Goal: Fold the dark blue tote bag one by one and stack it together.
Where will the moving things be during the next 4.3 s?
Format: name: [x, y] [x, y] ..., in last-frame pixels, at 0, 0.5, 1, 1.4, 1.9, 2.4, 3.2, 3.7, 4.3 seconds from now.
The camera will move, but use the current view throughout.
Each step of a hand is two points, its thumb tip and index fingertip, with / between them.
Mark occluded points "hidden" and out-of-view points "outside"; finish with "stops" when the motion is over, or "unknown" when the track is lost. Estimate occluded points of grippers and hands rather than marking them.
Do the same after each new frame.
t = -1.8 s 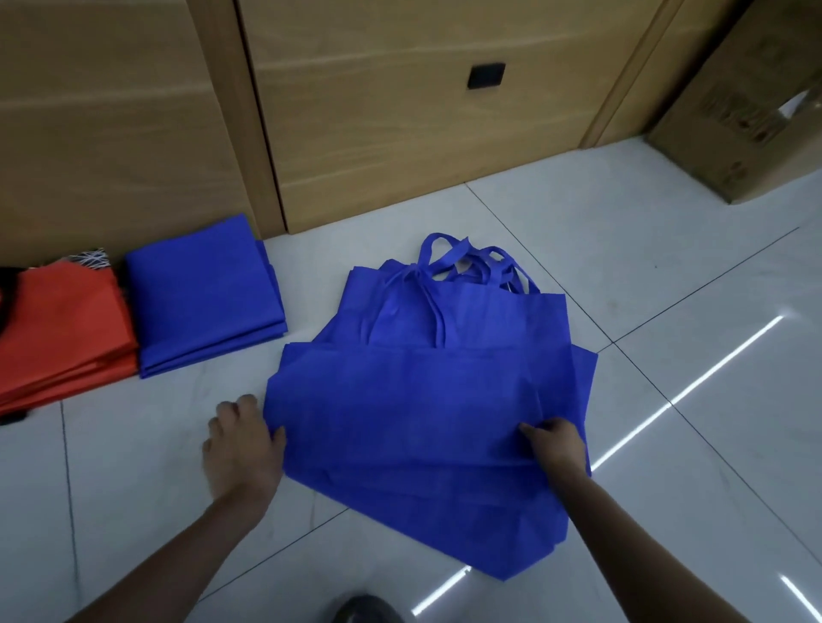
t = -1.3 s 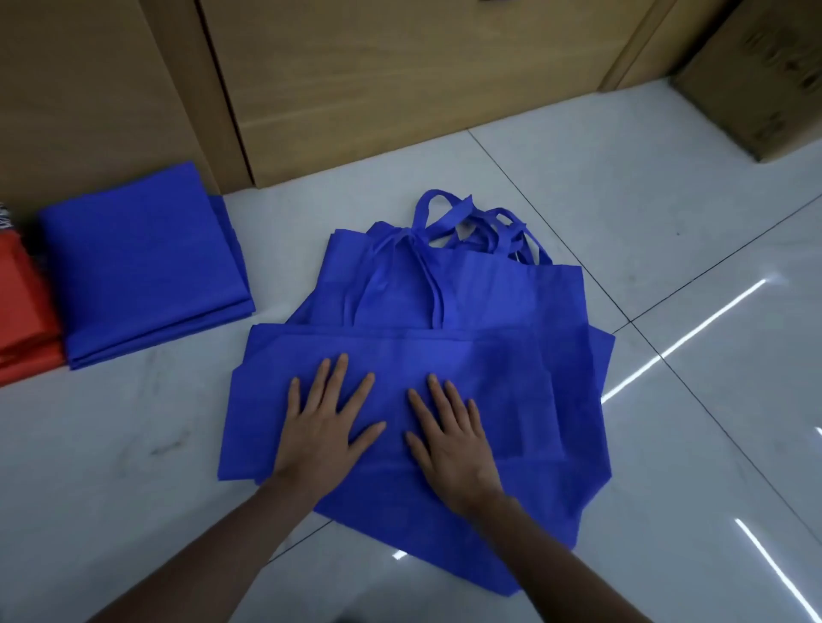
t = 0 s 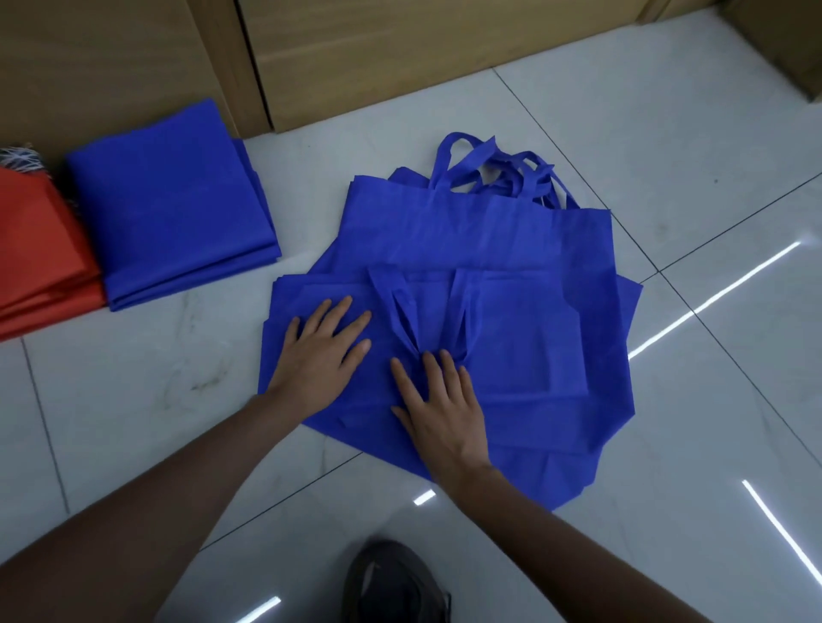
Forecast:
dark blue tote bag: [430, 337] [439, 322] [440, 320] [467, 329] [469, 340] [397, 347] [166, 170] [176, 203] [187, 209]
left hand: [371, 337]/[368, 305] [261, 346]/[295, 287] [395, 347]/[372, 355] [411, 331]/[386, 342] [413, 335]/[398, 335] [356, 324]/[350, 323] [137, 214]/[104, 177] [153, 211]/[133, 195] [179, 222]/[149, 188]
right hand: [397, 402]/[402, 361] [475, 378]/[448, 360] [478, 391]/[466, 358] [500, 379]/[513, 378] [529, 352]/[512, 357] [446, 305]/[493, 264] [244, 139]/[251, 167] [197, 204]/[190, 166] [205, 206]/[200, 170]

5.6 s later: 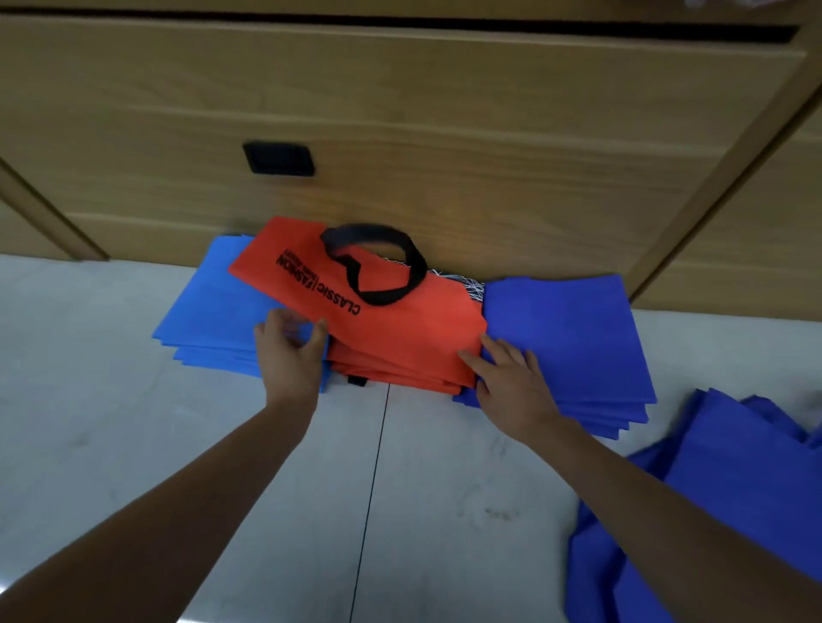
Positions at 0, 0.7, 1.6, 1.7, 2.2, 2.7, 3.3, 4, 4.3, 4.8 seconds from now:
dark blue tote bag: [568, 337] [568, 337] [568, 337] [568, 337] [568, 337] [549, 349] [539, 337] [550, 339] [527, 341] [560, 335]
red tote bag with black patterned band: [366, 302] [416, 322] [389, 317] [395, 318] [406, 324] [416, 326] [427, 320] [417, 321] [408, 326] [422, 316]
left hand: [320, 321]/[304, 323] [407, 376]/[402, 362] [351, 311]/[330, 278] [360, 314]/[347, 277] [391, 323]/[380, 295] [432, 342]/[418, 292] [441, 323]/[420, 276] [457, 357]/[446, 314] [454, 359]/[448, 318] [466, 371]/[445, 292]
right hand: [478, 377]/[460, 342] [428, 333]/[441, 292] [392, 322]/[394, 289] [399, 327]/[403, 298] [412, 326]/[421, 296] [590, 343]/[629, 334] [543, 323]/[578, 291] [585, 414]/[554, 356] [562, 422]/[534, 362] [480, 378]/[500, 346]

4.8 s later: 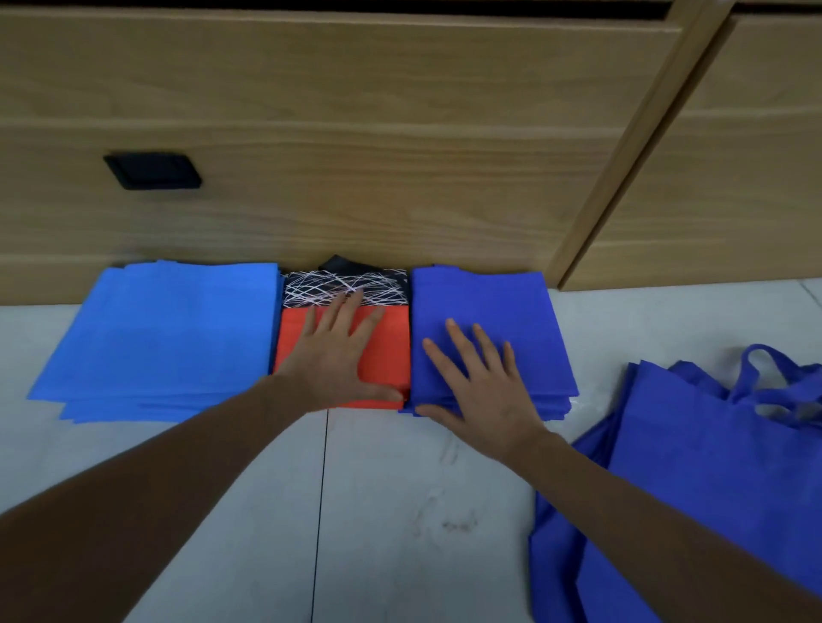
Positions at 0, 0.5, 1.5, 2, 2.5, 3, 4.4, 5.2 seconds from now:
red tote bag with black patterned band: [347, 331] [326, 300] [338, 329] [348, 331] [363, 423] [391, 568] [409, 569] [402, 558]
left hand: [403, 383]/[375, 300] [309, 338]/[308, 315] [346, 409]/[364, 354] [356, 433]/[368, 369] [379, 513]/[398, 460] [308, 497]/[298, 556] [388, 550]/[353, 493] outside/[357, 557]
right hand: [419, 388]/[439, 348] [391, 304]/[430, 255] [362, 434]/[340, 394] [454, 406]/[463, 363] [421, 438]/[424, 406] [440, 525]/[416, 531] [402, 551]/[384, 497] outside/[433, 537]

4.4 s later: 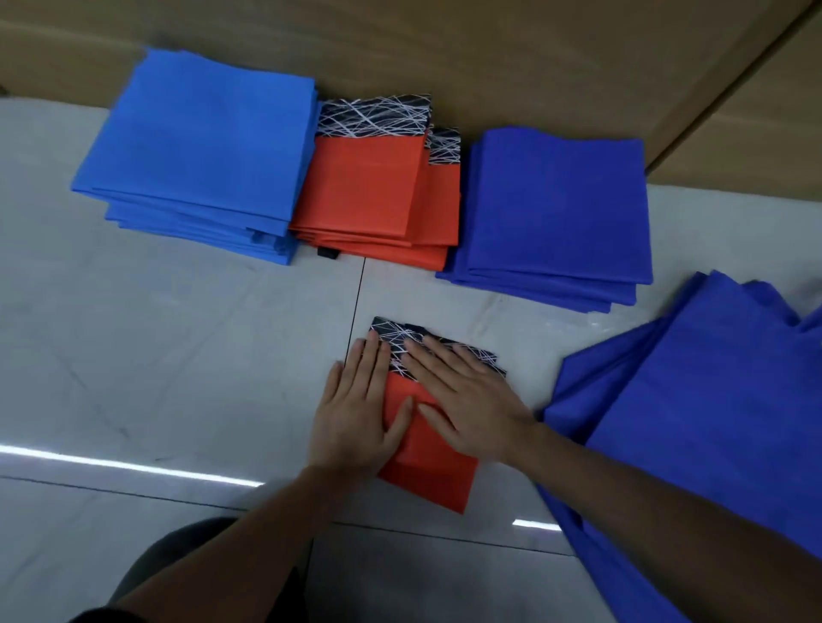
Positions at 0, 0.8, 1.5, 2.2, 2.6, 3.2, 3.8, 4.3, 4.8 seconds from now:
red tote bag with black patterned band: [424, 414] [418, 405] [414, 322] [393, 165] [392, 177] [392, 174] [393, 173] [389, 176] [384, 171]
left hand: [407, 395]/[380, 342] [433, 468]/[376, 396] [337, 310]/[354, 290] [363, 208]/[345, 144] [377, 233]/[383, 157] [365, 264]/[356, 232] [375, 239]/[375, 248] [393, 251]/[391, 249] [373, 257]/[352, 225]
right hand: [419, 398]/[409, 352] [432, 459]/[449, 395] [444, 349]/[477, 331] [443, 174]/[458, 172] [435, 184]/[458, 168] [439, 175]/[448, 162] [433, 174]/[449, 166] [430, 177]/[449, 158] [429, 170]/[457, 154]

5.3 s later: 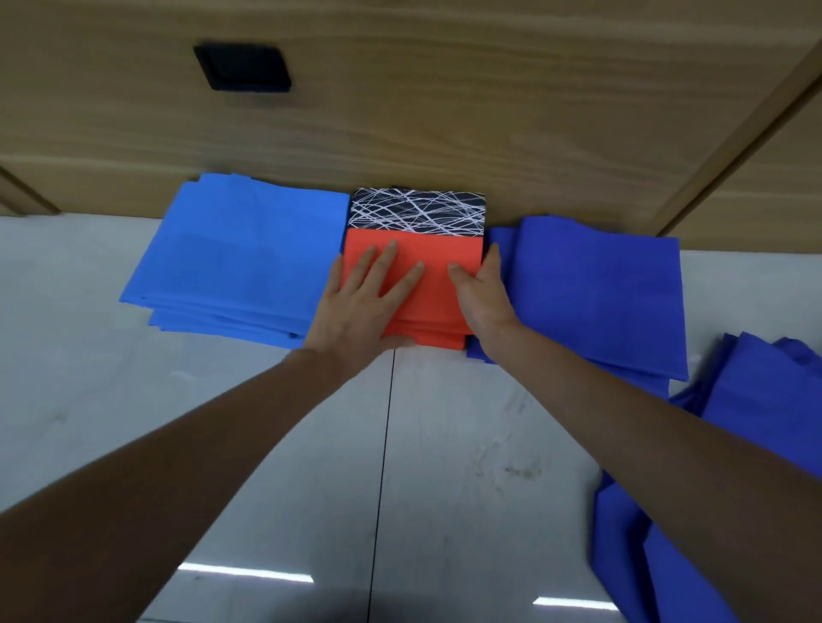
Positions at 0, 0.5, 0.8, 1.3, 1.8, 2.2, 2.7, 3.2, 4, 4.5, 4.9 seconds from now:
dark blue tote bag: [771, 411] [771, 411] [771, 411] [771, 411] [771, 411] [771, 411] [771, 411] outside outside outside outside
stack of folded light blue bags: [242, 259] [252, 260] [280, 261] [273, 254] [268, 257] [282, 262] [282, 262] [282, 262] [282, 262] [282, 262] hidden
left hand: [406, 341]/[411, 270] [194, 346]/[117, 245] [202, 336]/[145, 250] [196, 335]/[175, 247] [190, 331]/[149, 257] [242, 363]/[246, 327] [664, 593]/[667, 578] [693, 565]/[652, 547] outside [770, 561]/[758, 614] [775, 573]/[735, 527]
right hand: [449, 263]/[490, 241] [270, 350]/[275, 256] [285, 361]/[287, 263] [262, 340]/[232, 276] [247, 342]/[230, 270] [348, 392]/[344, 360] outside/[797, 581] outside outside outside outside

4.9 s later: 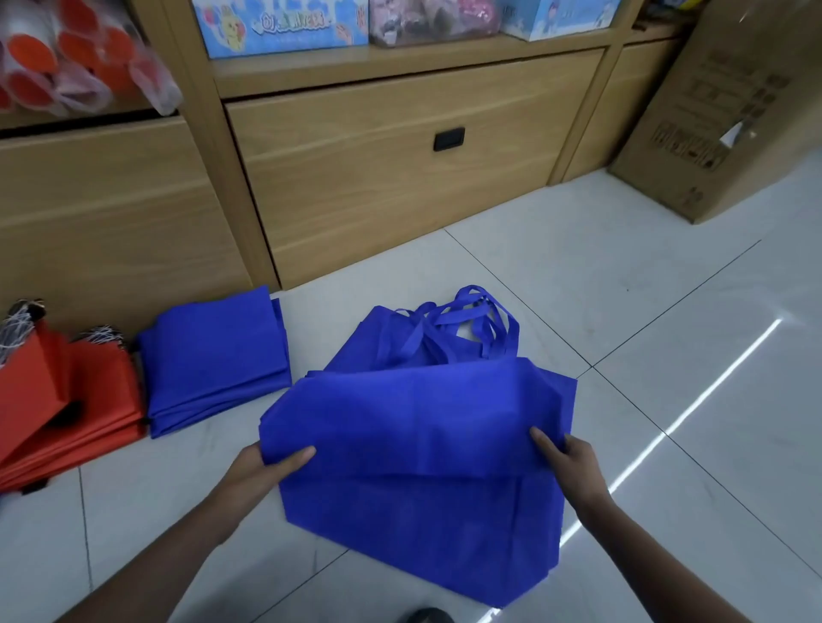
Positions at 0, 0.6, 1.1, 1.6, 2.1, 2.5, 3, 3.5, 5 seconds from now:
dark blue tote bag: [417, 421] [424, 452] [426, 449] [421, 452] [409, 457] [413, 474] [409, 480] [406, 480] [419, 452]
left hand: [315, 445]/[309, 434] [320, 439]/[293, 450] [391, 452]/[380, 419] [391, 455]/[374, 425] [393, 460]/[374, 428] [408, 431]/[410, 406] [371, 434]/[360, 406] [370, 437]/[361, 406] [384, 412]/[360, 419]
right hand: [527, 429]/[557, 459] [533, 458]/[539, 487] [527, 447]/[540, 477] [397, 454]/[396, 431] [471, 449]/[480, 418] [426, 428]/[425, 401] [463, 413]/[470, 402] [427, 314]/[425, 291] [470, 473]/[446, 434]

